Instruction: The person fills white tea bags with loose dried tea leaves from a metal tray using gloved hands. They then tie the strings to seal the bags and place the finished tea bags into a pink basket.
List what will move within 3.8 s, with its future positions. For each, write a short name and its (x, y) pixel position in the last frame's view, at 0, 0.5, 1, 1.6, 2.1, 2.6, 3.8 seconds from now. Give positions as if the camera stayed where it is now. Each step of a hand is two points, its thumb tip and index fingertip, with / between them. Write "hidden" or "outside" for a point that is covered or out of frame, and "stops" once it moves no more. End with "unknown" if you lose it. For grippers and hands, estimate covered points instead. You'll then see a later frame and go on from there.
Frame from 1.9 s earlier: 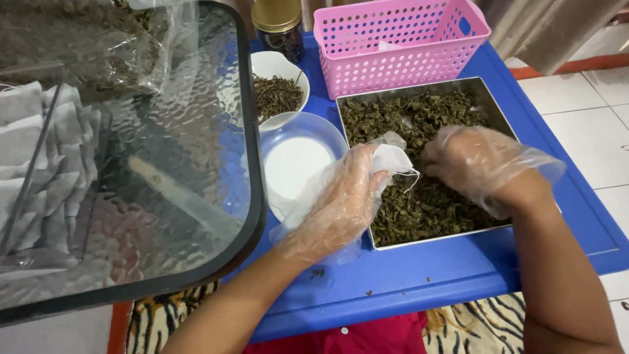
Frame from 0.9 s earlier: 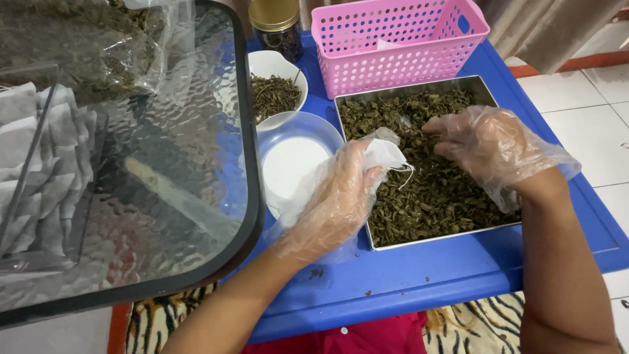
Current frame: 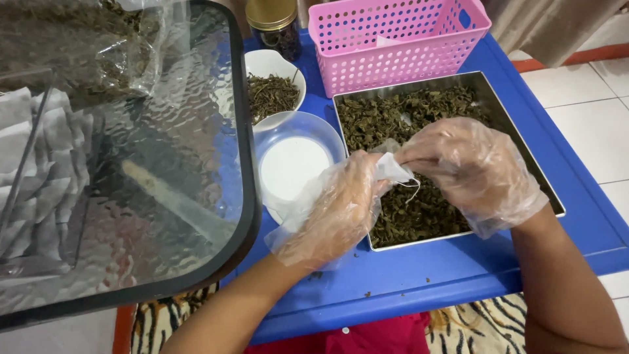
white drawstring tea bag: (391, 169) (386, 165) (387, 164) (388, 195) (388, 193) (387, 168) (384, 158)
left hand: (378, 189)/(378, 163) (386, 181)/(386, 160) (399, 185)/(389, 152) (383, 175)/(386, 172) (382, 175)/(385, 176) (380, 183)/(379, 146) (382, 175)/(374, 148)
right hand: (436, 163)/(415, 149) (409, 166)/(404, 144) (402, 174)/(403, 158) (395, 197)/(390, 182) (405, 199)/(396, 189) (394, 192)/(397, 165) (414, 198)/(409, 191)

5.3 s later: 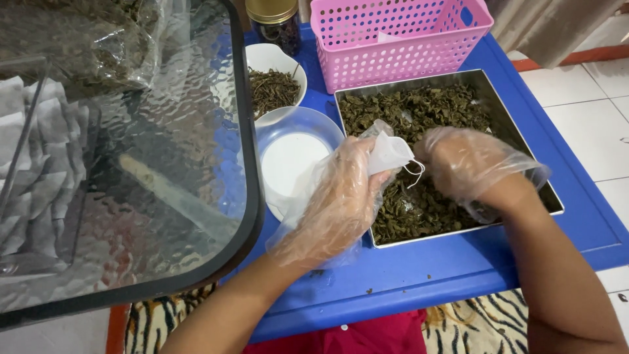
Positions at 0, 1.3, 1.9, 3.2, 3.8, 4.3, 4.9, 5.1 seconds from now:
white drawstring tea bag: (389, 153) (390, 153) (390, 158) (364, 141) stops
left hand: (388, 172)/(381, 144) (389, 173)/(381, 143) (386, 179)/(379, 140) (371, 161)/(357, 130) (374, 162)/(359, 134) stops
right hand: (440, 163)/(435, 170) (423, 185)/(424, 186) (427, 157)/(432, 151) (489, 137)/(487, 126) (491, 144)/(494, 144) (480, 151)/(470, 142) (464, 178)/(475, 175) (467, 178)/(469, 176)

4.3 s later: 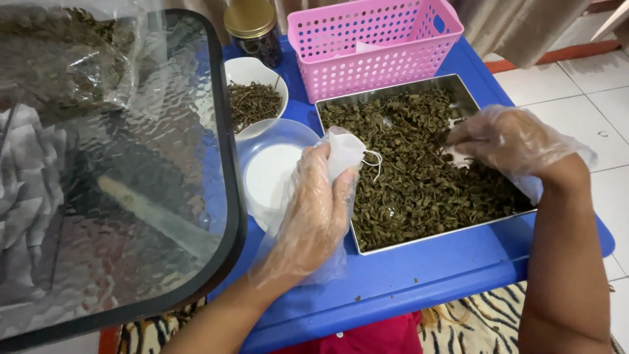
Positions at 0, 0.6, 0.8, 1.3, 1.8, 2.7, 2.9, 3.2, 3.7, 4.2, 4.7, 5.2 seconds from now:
left hand: (349, 174)/(337, 146) (351, 172)/(337, 146) (350, 172)/(337, 146) (349, 172)/(337, 145) (349, 172)/(336, 146) (348, 172)/(336, 145) (348, 171)/(336, 144) (348, 172)/(335, 146) (348, 171)/(336, 144) (348, 172)/(336, 146) (356, 180)/(343, 149) (358, 183)/(343, 153)
right hand: (458, 153)/(448, 144) (445, 179)/(455, 176) (448, 179)/(450, 177) (451, 174)/(449, 174) (451, 144)/(441, 126) (461, 132)/(456, 124) (464, 125)/(460, 116) (458, 128)/(461, 120) (456, 126)/(452, 113) (452, 128)/(453, 114) (426, 126)/(426, 110) (269, 84)/(265, 62)

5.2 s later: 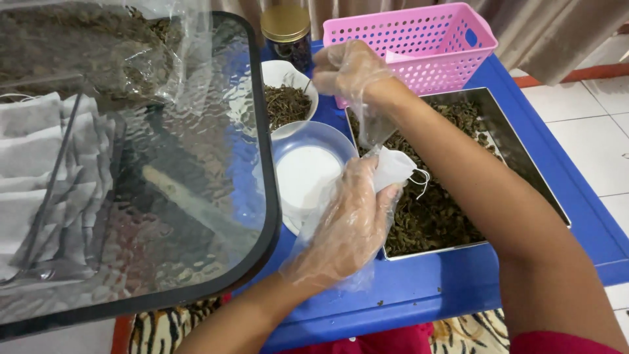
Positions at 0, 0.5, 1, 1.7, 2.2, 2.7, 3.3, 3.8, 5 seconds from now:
white drawstring tea bag: (392, 168) (387, 158) (389, 159) (389, 159) (387, 156) (385, 154) (385, 153) (385, 156) (386, 161)
left hand: (396, 188)/(383, 159) (392, 177)/(379, 150) (395, 178)/(386, 150) (390, 178)/(383, 151) (389, 177)/(381, 149) (387, 173)/(378, 146) (388, 174)/(379, 145) (388, 176)/(380, 146) (386, 185)/(376, 150)
right hand: (313, 88)/(309, 67) (461, 151)/(449, 122) (486, 155)/(478, 144) (488, 140)/(483, 131) (482, 167)/(470, 167) (477, 177)/(473, 168) (472, 167)/(469, 167) (473, 158)/(467, 143) (390, 114)/(389, 113)

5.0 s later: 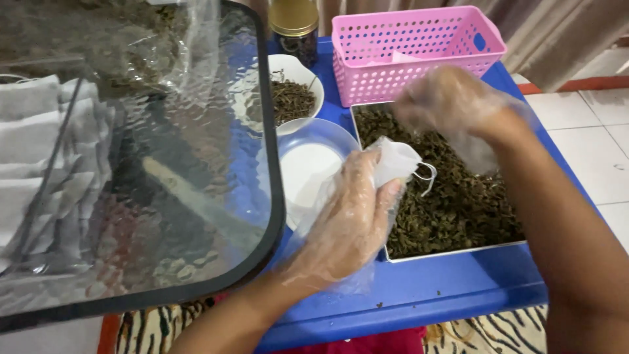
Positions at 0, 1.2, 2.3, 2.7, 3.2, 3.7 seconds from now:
right hand: (399, 115)/(397, 114) (475, 177)/(469, 170) (443, 190)/(434, 174) (467, 166)/(447, 159) (478, 158)/(457, 152) (424, 176)/(425, 176)

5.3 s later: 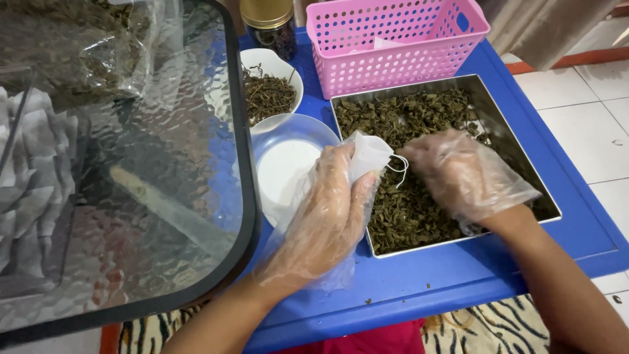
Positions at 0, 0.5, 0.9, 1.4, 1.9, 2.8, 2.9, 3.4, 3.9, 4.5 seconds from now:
white drawstring tea bag: (370, 155) (367, 155) (364, 153) (362, 151) (363, 151) (396, 178) (397, 179) (394, 172) (394, 178) (392, 202)
left hand: (371, 176)/(364, 142) (370, 175)/(360, 140) (366, 173)/(357, 140) (364, 172)/(355, 138) (366, 172)/(357, 139) (389, 193)/(381, 164) (384, 199)/(383, 171) (390, 193)/(383, 158) (404, 198)/(399, 180) (392, 182)/(393, 187)
right hand: (420, 148)/(410, 152) (417, 162)/(404, 158) (430, 140)/(422, 139) (428, 165)/(417, 154) (426, 159)/(415, 156) (440, 184)/(423, 162) (431, 182)/(421, 170) (401, 186)/(402, 171) (414, 181)/(406, 170) (405, 207)/(396, 186)

